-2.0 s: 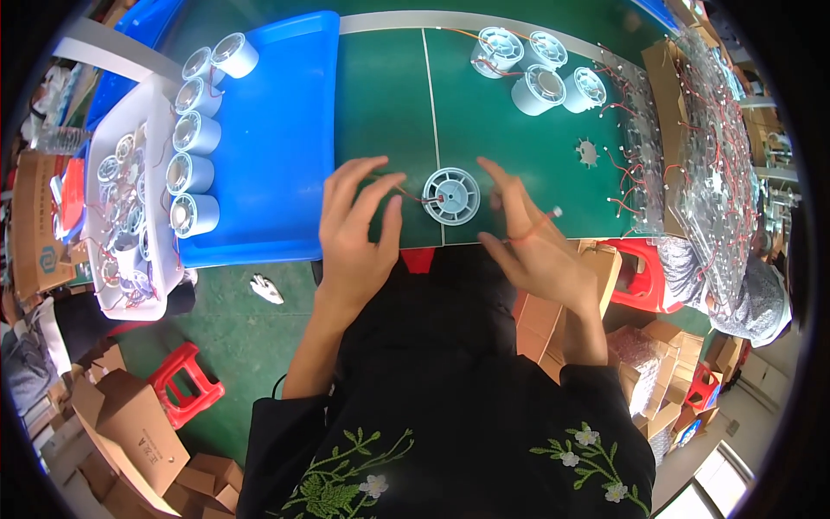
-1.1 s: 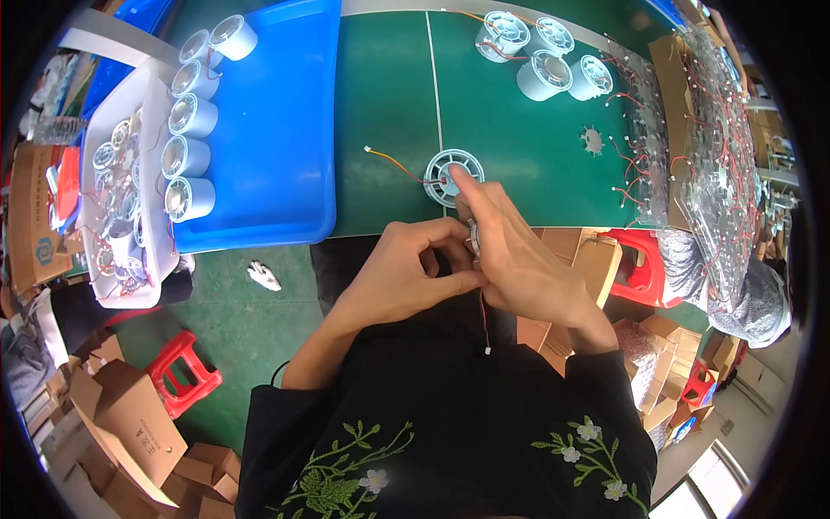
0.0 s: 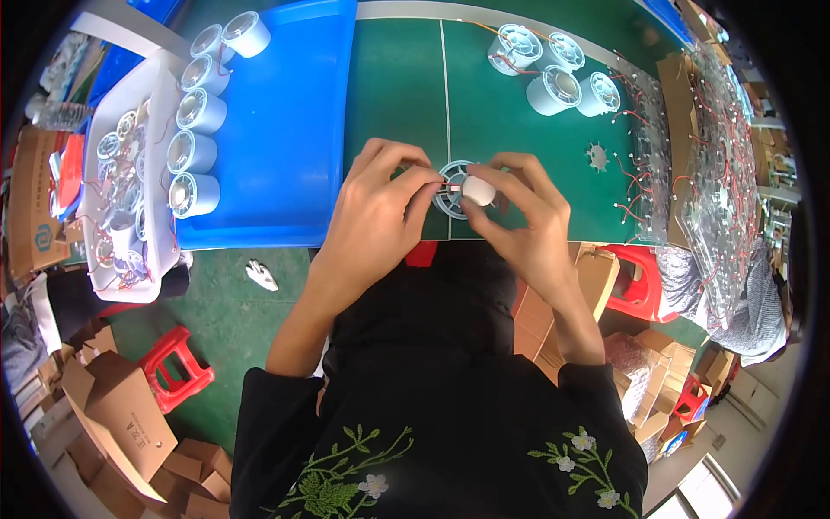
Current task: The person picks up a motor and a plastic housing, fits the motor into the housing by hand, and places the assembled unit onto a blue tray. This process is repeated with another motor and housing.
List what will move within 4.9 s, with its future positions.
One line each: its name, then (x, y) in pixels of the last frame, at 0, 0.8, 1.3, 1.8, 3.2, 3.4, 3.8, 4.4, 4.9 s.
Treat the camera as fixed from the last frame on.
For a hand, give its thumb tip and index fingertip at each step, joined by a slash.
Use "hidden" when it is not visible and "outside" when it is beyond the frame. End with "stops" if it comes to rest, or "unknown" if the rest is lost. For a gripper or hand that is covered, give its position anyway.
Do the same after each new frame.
pale blue plastic housing: (454, 188) (454, 188) (454, 188) (450, 192) (451, 193) (450, 194) (383, 173) (244, 62) (245, 62)
small round motor with red wire: (477, 192) (463, 188) (459, 190) (451, 191) (451, 189) (448, 189) (381, 172) (285, 92) (236, 56)
left hand: (431, 186)/(432, 181) (412, 198)/(414, 194) (412, 201)/(415, 194) (447, 226)/(444, 168) (462, 205)/(450, 162) (463, 211)/(445, 162) (393, 198)/(362, 135) (247, 79)/(226, 42) (494, 77)/(530, 51)
right hand: (469, 207)/(471, 171) (463, 209)/(458, 175) (457, 209)/(452, 174) (459, 204)/(456, 177) (454, 194)/(458, 179) (455, 196)/(457, 179) (474, 176)/(469, 154) (478, 180)/(473, 157) (753, 278)/(759, 269)

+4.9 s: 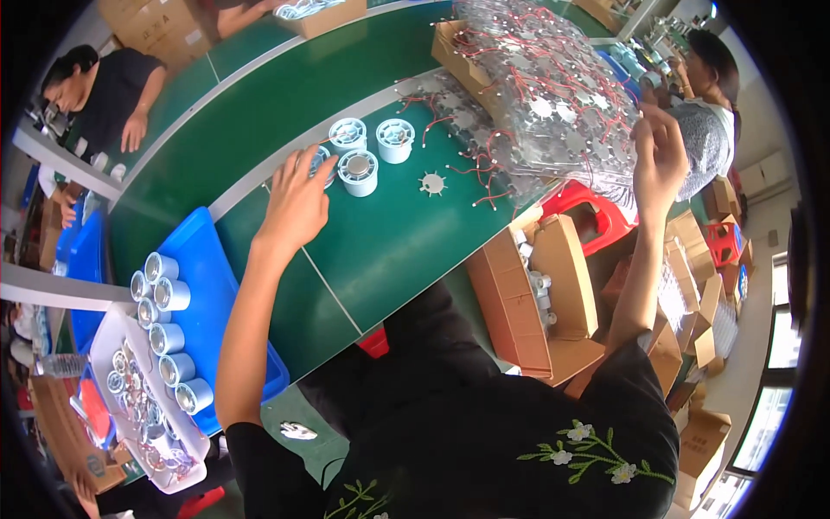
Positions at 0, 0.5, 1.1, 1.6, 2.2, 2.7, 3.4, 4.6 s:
pale blue plastic housing: (318, 166) (272, 230) (303, 276) (353, 287) (359, 284) (349, 301) stops
small round motor with red wire: hidden hidden (610, 152) hidden hidden (400, 290) (386, 307) (356, 298)
left hand: (321, 196)/(326, 157) (275, 253)/(264, 211) (307, 300)/(289, 274) (341, 312)/(336, 304) (330, 314)/(331, 313) (333, 318)/(321, 305) (358, 328)/(362, 320) (332, 315)/(331, 311)
right hand: (632, 126)/(630, 112) (578, 151)/(584, 131) (574, 156)/(579, 141) (368, 307)/(344, 265) (364, 307)/(357, 262) (397, 296)/(377, 256) (388, 315)/(368, 303) (363, 311)/(341, 289)

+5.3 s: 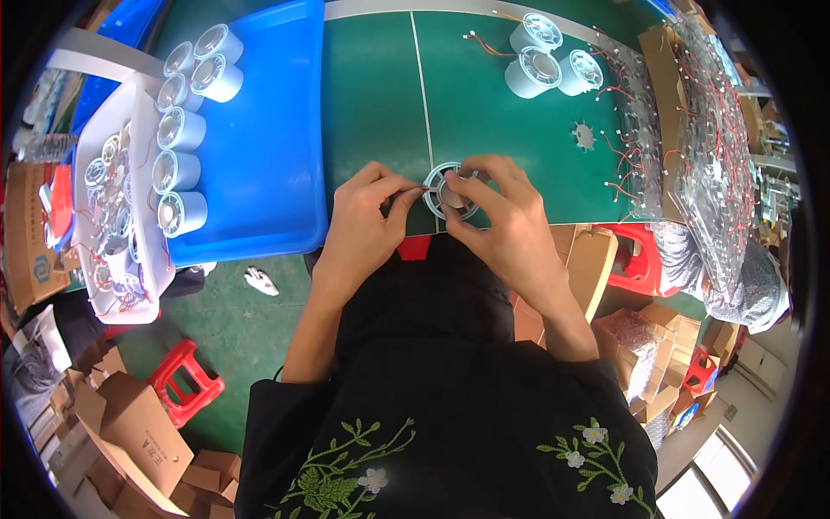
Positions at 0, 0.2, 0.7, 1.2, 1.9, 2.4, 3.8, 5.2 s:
pale blue plastic housing: (450, 191) (448, 191) (447, 192) (447, 191) (263, 124) (219, 120) stops
small round motor with red wire: (455, 192) (454, 193) (450, 193) (446, 188) (258, 117) hidden (203, 112) (203, 112)
pale blue plastic housing with fitted motor: (532, 73) (532, 73) (532, 73) (532, 73) (532, 73) (532, 73) (461, 209) (468, 172)
small round motor with red wire: (542, 64) (542, 64) (542, 64) (542, 64) (542, 64) (542, 64) (467, 209) (509, 160)
left hand: (413, 194)/(414, 189) (421, 208)/(421, 183) (437, 221)/(436, 168) (460, 204)/(439, 157) (303, 143)/(263, 101) (234, 125)/(208, 88) (428, 193)/(438, 183) (392, 190)/(406, 151)
right hand: (457, 209)/(451, 181) (455, 207)/(450, 181) (455, 209)/(448, 178) (455, 187)/(447, 160) (475, 176)/(473, 159) (498, 196)/(495, 195) (733, 181)/(746, 176) (596, 205)/(596, 196)

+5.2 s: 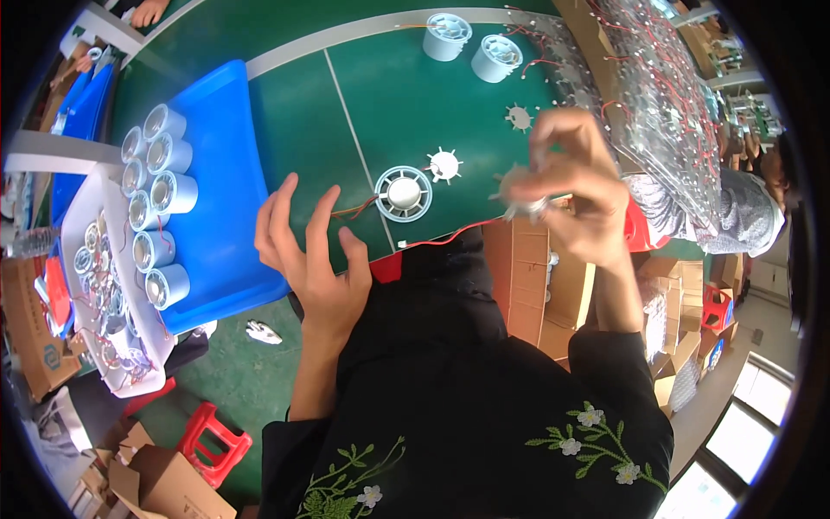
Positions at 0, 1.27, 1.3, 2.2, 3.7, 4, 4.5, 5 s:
pale blue plastic housing with fitted motor: (403, 193) (403, 193) (403, 193) (304, 186) (181, 235) stops
small round motor with red wire: (523, 195) (427, 218) (427, 215) (503, 171) (468, 192) (422, 255) (432, 256) (437, 253)
pale blue plastic housing: (446, 36) (446, 36) (446, 36) (446, 36) (374, 181) (368, 184) (390, 195) (388, 199)
left hand: (339, 224)/(339, 186) (410, 244)/(403, 199) (407, 240)/(402, 196) (338, 211)/(290, 163) (362, 193)/(381, 159) (361, 210)/(349, 190) (367, 209)/(363, 207) (345, 217)/(344, 214)
right hand: (533, 184)/(525, 176) (446, 243)/(415, 201) (446, 240)/(417, 198) (498, 192)/(503, 160) (468, 212)/(470, 181) (441, 260)/(429, 235) (453, 270)/(442, 247) (457, 268)/(449, 249)

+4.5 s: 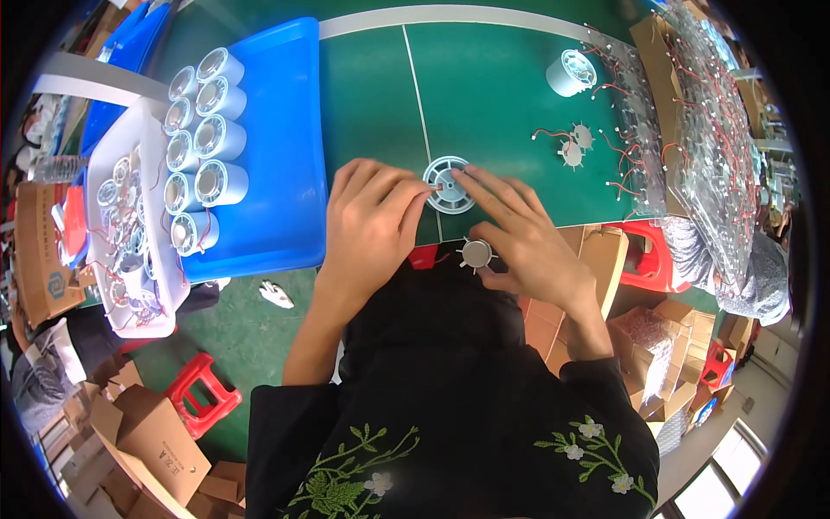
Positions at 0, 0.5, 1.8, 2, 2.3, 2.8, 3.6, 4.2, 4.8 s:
small round motor with red wire: (476, 253) (481, 251) (457, 195) (461, 192) (456, 199) (455, 201) (457, 203) (450, 198) (449, 196)
left hand: (424, 193)/(420, 190) (397, 197)/(396, 192) (413, 196)/(419, 189) (416, 199)/(419, 192) (413, 200)/(416, 193) (419, 204)/(413, 205) (422, 206)/(412, 207) (450, 201)/(435, 169) (457, 204)/(443, 179)
right hand: (493, 271)/(489, 246) (496, 270)/(494, 249) (455, 206)/(461, 177) (457, 207)/(463, 176) (460, 210)/(461, 179) (456, 217)/(457, 184) (459, 218)/(461, 184) (455, 197)/(452, 165) (456, 196)/(451, 179)

